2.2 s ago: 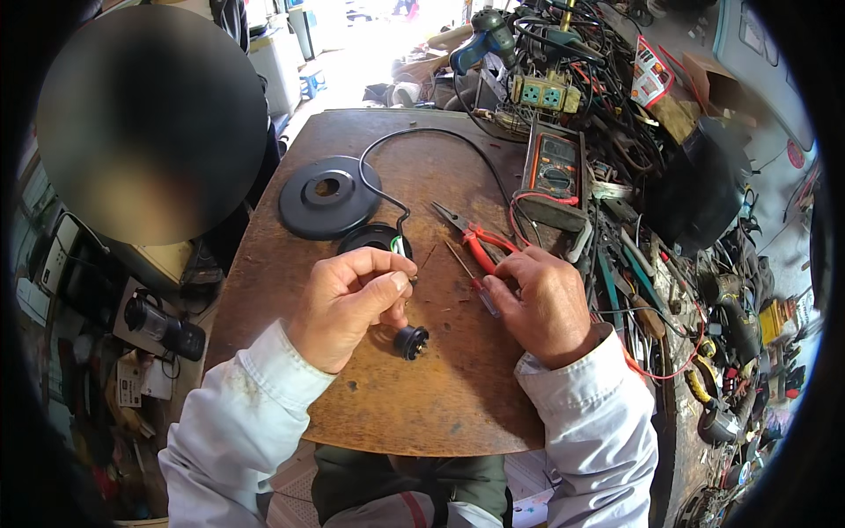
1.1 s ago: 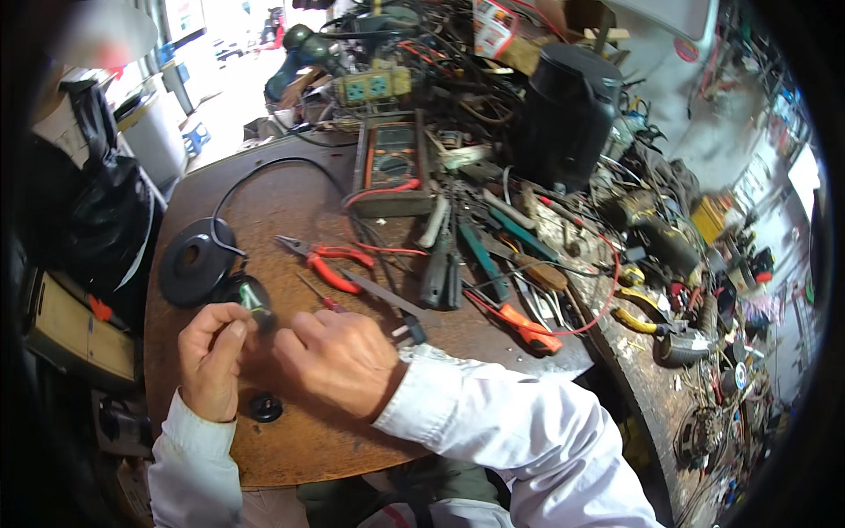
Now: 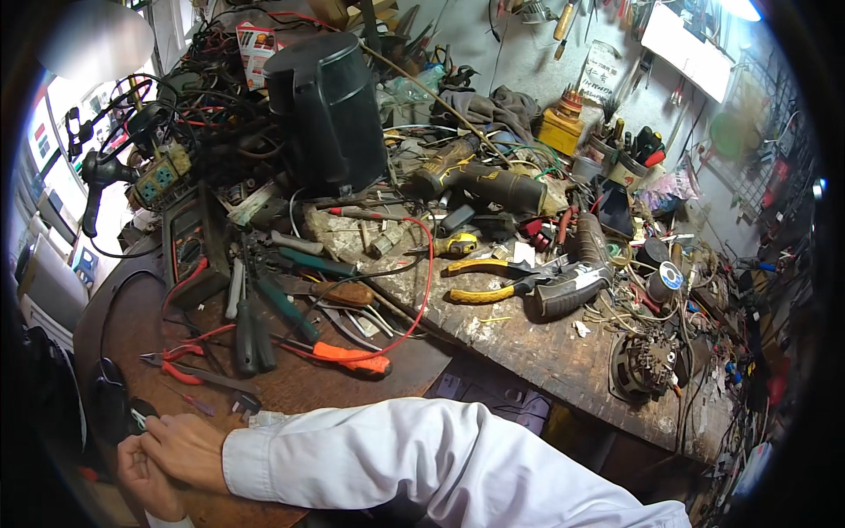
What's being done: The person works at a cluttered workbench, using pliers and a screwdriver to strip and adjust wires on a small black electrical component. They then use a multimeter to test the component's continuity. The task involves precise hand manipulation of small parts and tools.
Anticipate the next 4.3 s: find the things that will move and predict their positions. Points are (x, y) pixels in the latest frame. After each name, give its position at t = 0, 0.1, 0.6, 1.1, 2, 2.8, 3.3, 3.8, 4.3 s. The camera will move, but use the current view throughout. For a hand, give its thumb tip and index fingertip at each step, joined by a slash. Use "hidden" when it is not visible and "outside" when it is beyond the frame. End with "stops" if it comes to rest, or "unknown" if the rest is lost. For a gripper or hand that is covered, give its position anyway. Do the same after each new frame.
left hand: (148, 445)/(145, 441) (149, 449)/(143, 443) (153, 450)/(154, 447) (157, 455)/(155, 454) (169, 449)/(171, 445) (173, 453)/(168, 448) (174, 450)/(168, 446) (176, 449)/(169, 444) (176, 449)/(167, 438)
right hand: (163, 454)/(157, 441) (165, 458)/(159, 445) (175, 457)/(164, 444) (175, 466)/(167, 452) (168, 439)/(169, 443) (177, 447)/(172, 442) stops

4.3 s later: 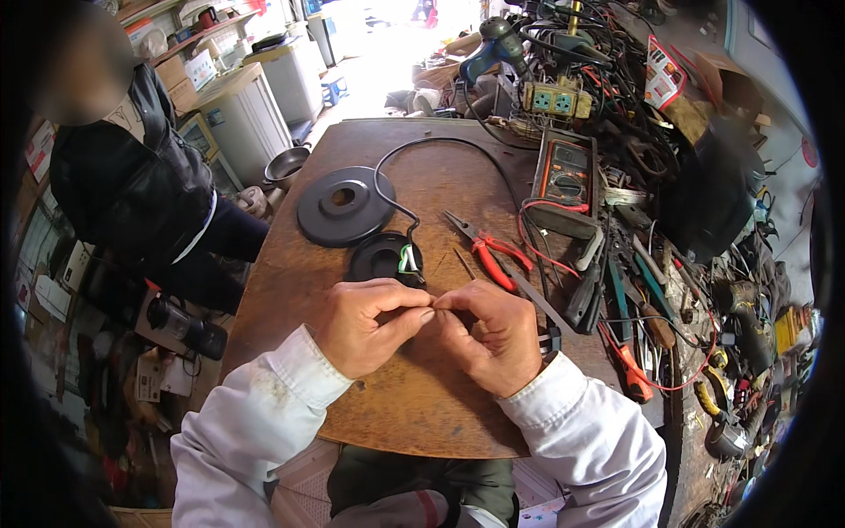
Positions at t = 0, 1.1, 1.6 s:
thin copper contact strip: (434, 306) (400, 299) hidden
left hand: (426, 314)/(425, 298) (390, 302)/(389, 299) (377, 277)/(380, 273)
right hand: (445, 316)/(442, 304) (418, 312)/(418, 302) (451, 362)/(462, 350)

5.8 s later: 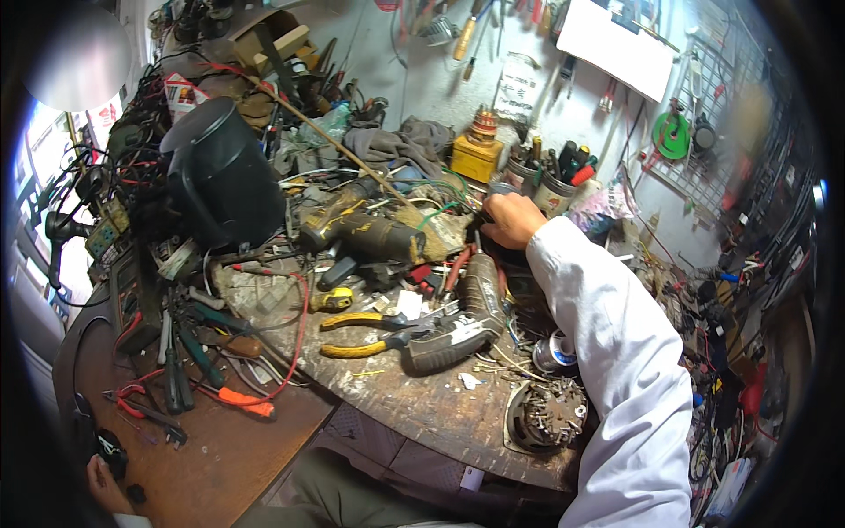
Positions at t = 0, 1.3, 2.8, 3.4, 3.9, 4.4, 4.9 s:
small metal scissors: hidden (80, 399) (130, 477) (128, 472) stops
right hand: (488, 227)/(493, 217) (68, 413)/(80, 398) (124, 477)/(107, 461) stops

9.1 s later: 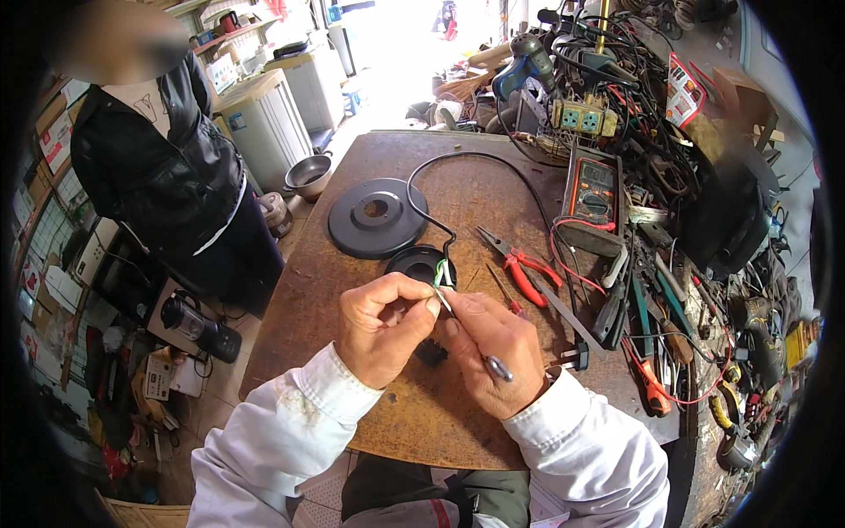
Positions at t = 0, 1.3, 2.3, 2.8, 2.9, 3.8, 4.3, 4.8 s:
small round black kettle connector: (430, 352) (430, 352) (430, 352) (430, 352) (430, 352) (430, 352) (430, 352) (438, 321)
thin copper contact strip: (437, 294) (441, 295) (451, 293) (458, 304) (458, 303) (460, 305) (472, 284) (469, 305)
small metal scissors: (469, 334) (476, 328) (490, 334) (476, 347) stops
left hand: (433, 304)/(436, 300) (436, 305)/(440, 300) (438, 303)/(446, 284) (451, 315)/(452, 297) (451, 316)/(453, 299) (452, 317)/(455, 304) (439, 359)/(408, 329) (434, 348)/(447, 293)
right hand: (451, 325)/(443, 291) (456, 322)/(447, 292) (508, 320)/(499, 299) (465, 313)/(463, 295) (467, 312)/(463, 296) (470, 313)/(466, 295) (480, 298)/(478, 285) (480, 305)/(481, 300)

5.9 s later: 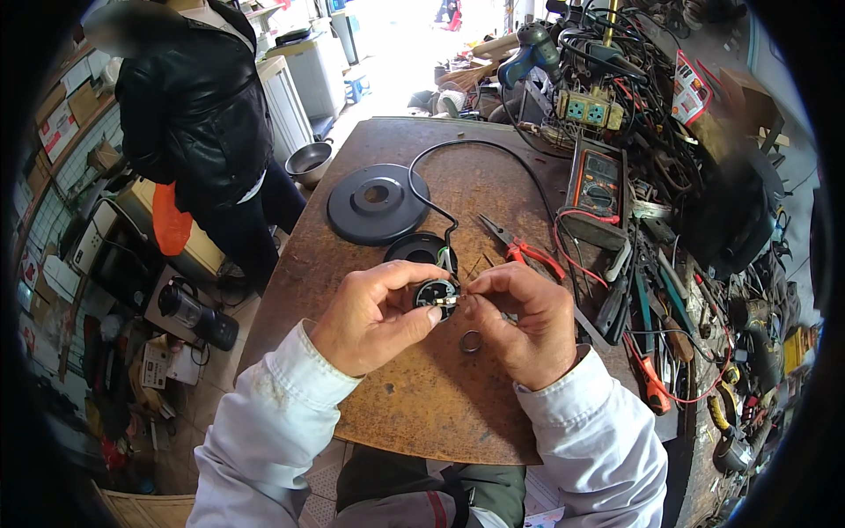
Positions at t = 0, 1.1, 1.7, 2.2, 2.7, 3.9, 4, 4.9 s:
small round black kettle connector: (434, 300) (438, 308) stops
left hand: (435, 314)/(444, 277) (435, 322)/(449, 285) (433, 329)/(450, 292) (435, 331)/(451, 297) (440, 333)/(453, 295) (438, 330)/(445, 293) (436, 326)/(442, 294) (445, 310)/(448, 299)

